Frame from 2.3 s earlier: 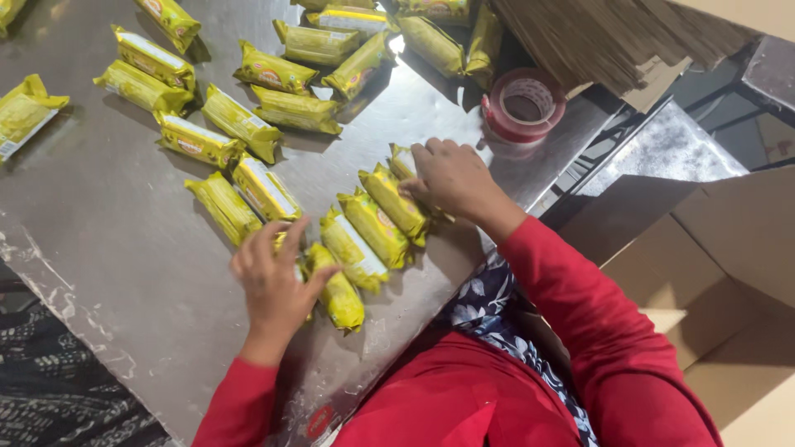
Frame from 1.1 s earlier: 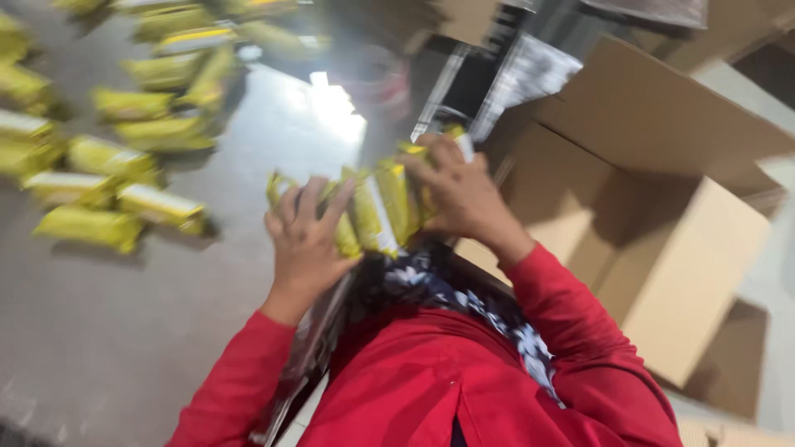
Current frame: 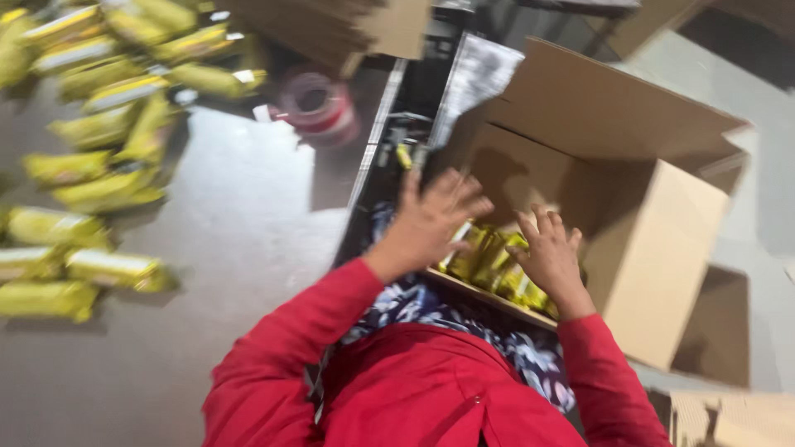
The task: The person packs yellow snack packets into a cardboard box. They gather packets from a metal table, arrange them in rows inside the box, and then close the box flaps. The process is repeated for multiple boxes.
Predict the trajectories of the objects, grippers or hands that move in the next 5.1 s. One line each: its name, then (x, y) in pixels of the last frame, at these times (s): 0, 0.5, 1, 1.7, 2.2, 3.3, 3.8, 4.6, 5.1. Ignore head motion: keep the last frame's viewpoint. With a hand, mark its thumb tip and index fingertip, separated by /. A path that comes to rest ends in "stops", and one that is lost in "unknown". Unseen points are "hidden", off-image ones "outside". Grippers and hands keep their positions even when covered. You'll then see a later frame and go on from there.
row of yellow snack packets: hidden (144, 181) (171, 225) (168, 233) (183, 208) (429, 182) (520, 216) (510, 219) (510, 219)
left hand: (464, 251)/(481, 206) (134, 89)/(98, 83) (168, 209)/(129, 166) (175, 284)/(124, 272) (193, 271)/(121, 208) (406, 228)/(411, 146) (491, 233)/(516, 178) (206, 158)/(136, 104) (55, 192)/(0, 176)
right hand: (511, 251)/(519, 212) (296, 218)/(274, 189) (267, 223)/(220, 192) (162, 182)/(142, 138) (232, 225)/(169, 161) (477, 226)/(471, 152) (533, 249)/(556, 198) (427, 204)/(434, 162) (196, 73)/(198, 21)

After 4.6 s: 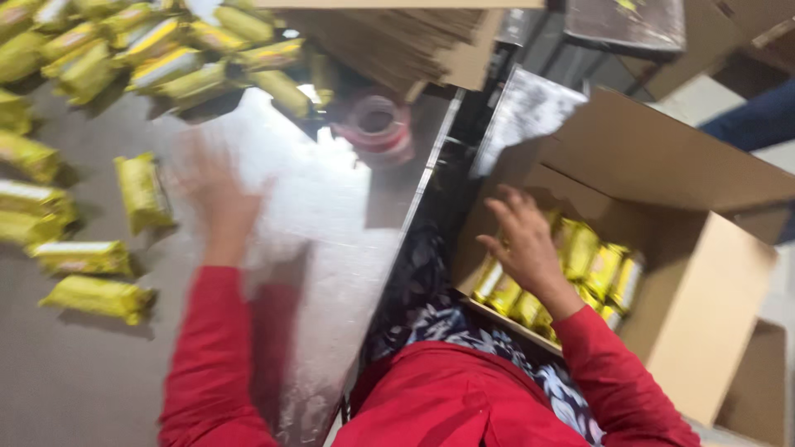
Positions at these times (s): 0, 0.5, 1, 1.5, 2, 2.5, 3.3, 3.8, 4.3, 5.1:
row of yellow snack packets: hidden hidden (213, 207) (239, 305) (237, 319) (237, 316) (459, 239) (620, 216) (585, 217) (587, 218)
left hand: (281, 177)/(225, 123) (129, 196)/(80, 177) (213, 238)/(184, 212) (249, 336)/(205, 300) (254, 339)/(212, 294) (242, 372)/(184, 307) (397, 283)/(405, 216) (547, 226)/(596, 190) (535, 229)/(576, 185) (550, 235)/(567, 202)
right hand: (483, 237)/(493, 198) (270, 95)/(277, 48) (253, 184)/(252, 133) (298, 272)/(293, 237) (308, 329)/(262, 254) (330, 326)/(261, 257) (464, 275)/(468, 208) (617, 241)/(644, 204) (584, 253)/(613, 211) (565, 239)/(580, 216)

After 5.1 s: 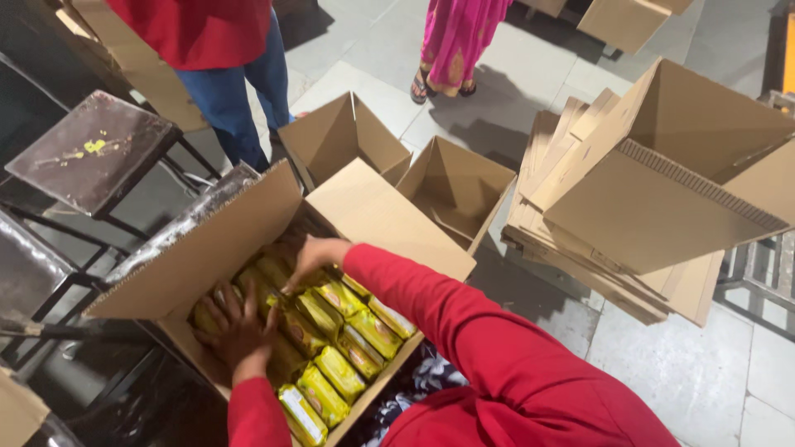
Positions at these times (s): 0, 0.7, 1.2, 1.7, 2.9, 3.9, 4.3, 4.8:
row of yellow snack packets: (265, 279) (260, 279) (258, 291) (231, 332) hidden hidden hidden hidden
cardboard divider sheet: hidden hidden hidden hidden (305, 334) (308, 314) stops
left hand: (280, 305)/(252, 280) (279, 299)/(261, 278) (267, 298)/(240, 281) (295, 445)/(275, 416) (346, 391)/(303, 331) outside outside outside
right hand: (290, 290)/(277, 264) (280, 304)/(269, 272) (289, 285)/(288, 272) (129, 383)/(72, 375) (371, 337)/(325, 317) outside outside outside

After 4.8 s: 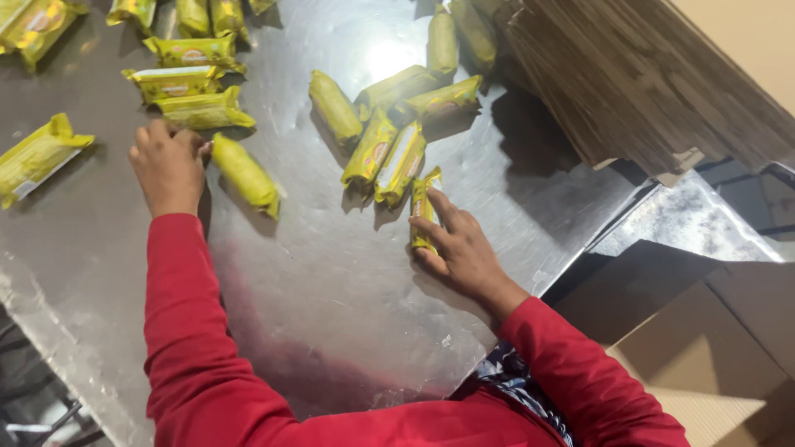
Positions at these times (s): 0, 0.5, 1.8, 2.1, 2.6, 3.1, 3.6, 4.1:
row of yellow snack packets: hidden hidden (370, 243) (396, 278) (415, 344) (415, 341) (523, 357) (746, 437)
left hand: (205, 145)/(198, 145) outside (331, 275)/(327, 230) (371, 316)/(375, 269) (373, 375)/(347, 285) (382, 388)/(369, 289) (438, 365)/(464, 293) (639, 410)/(736, 387)
right hand: (419, 255)/(414, 221) (424, 250)/(420, 216) (410, 205)/(445, 138) (412, 247)/(431, 184) (424, 326)/(418, 244) (447, 361)/(410, 268) (517, 340)/(519, 290) outside/(743, 409)

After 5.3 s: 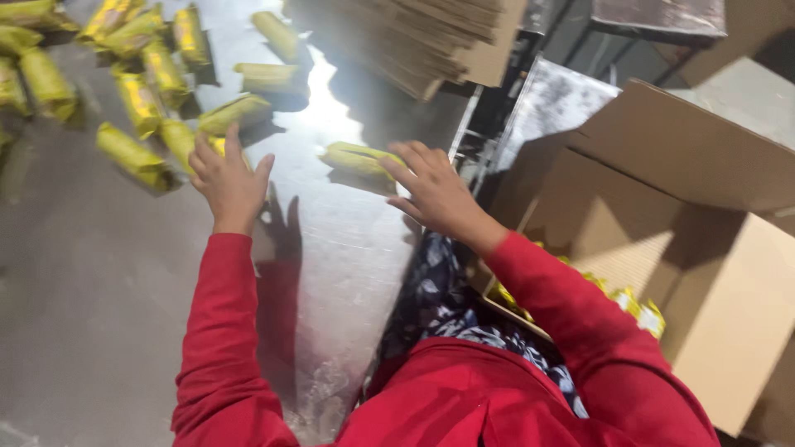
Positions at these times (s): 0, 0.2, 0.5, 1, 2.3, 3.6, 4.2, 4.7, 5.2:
row of yellow snack packets: hidden (241, 159) (201, 131) (221, 134) (281, 209) (400, 232) (601, 240) (606, 243) (598, 250)
left hand: (276, 161)/(244, 128) (264, 189)/(239, 150) (239, 186)/(198, 133) (246, 172)/(189, 145) (250, 243)/(223, 182) (385, 279)/(362, 215) (555, 267)/(592, 208) (584, 264)/(598, 222) (575, 271)/(593, 229)
right hand: (392, 204)/(384, 162) (335, 176)/(309, 135) (242, 126)/(219, 77) (244, 165)/(246, 108) (321, 197)/(312, 155) (435, 245)/(412, 186) (597, 282)/(639, 230) (613, 255)/(638, 229) (601, 254)/(621, 233)

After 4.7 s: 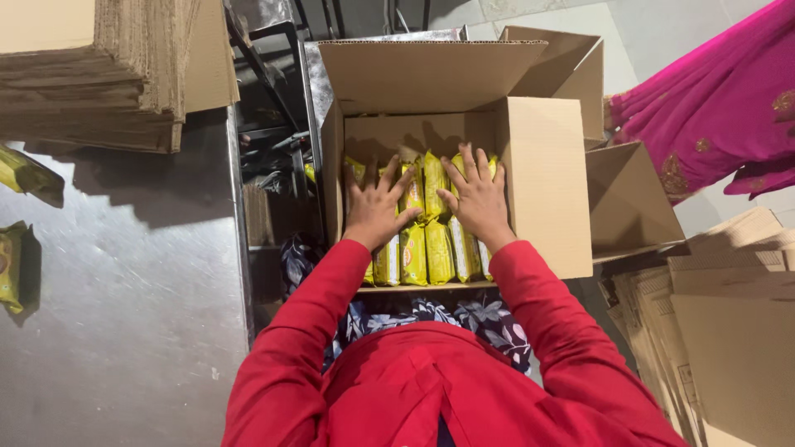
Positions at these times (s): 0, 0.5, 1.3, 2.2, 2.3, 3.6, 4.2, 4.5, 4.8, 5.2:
row of yellow snack packets: (424, 186) (421, 195) (366, 210) stops
row of yellow snack packets: hidden outside outside (71, 245) (80, 239) (79, 240) (59, 258) (58, 246) (57, 254) (64, 270)
left hand: (420, 212)/(412, 168) (413, 225)/(408, 179) outside outside outside (3, 220)/outside outside outside (14, 340)/outside (72, 322)/outside
right hand: (438, 191)/(445, 157) (430, 195)/(437, 167) (126, 305)/(98, 268) (92, 304)/(54, 259) (92, 289)/(67, 238) (103, 281)/(76, 228) (104, 282)/(79, 231) (101, 276)/(77, 222) (100, 279)/(76, 223) (127, 293)/(44, 234)

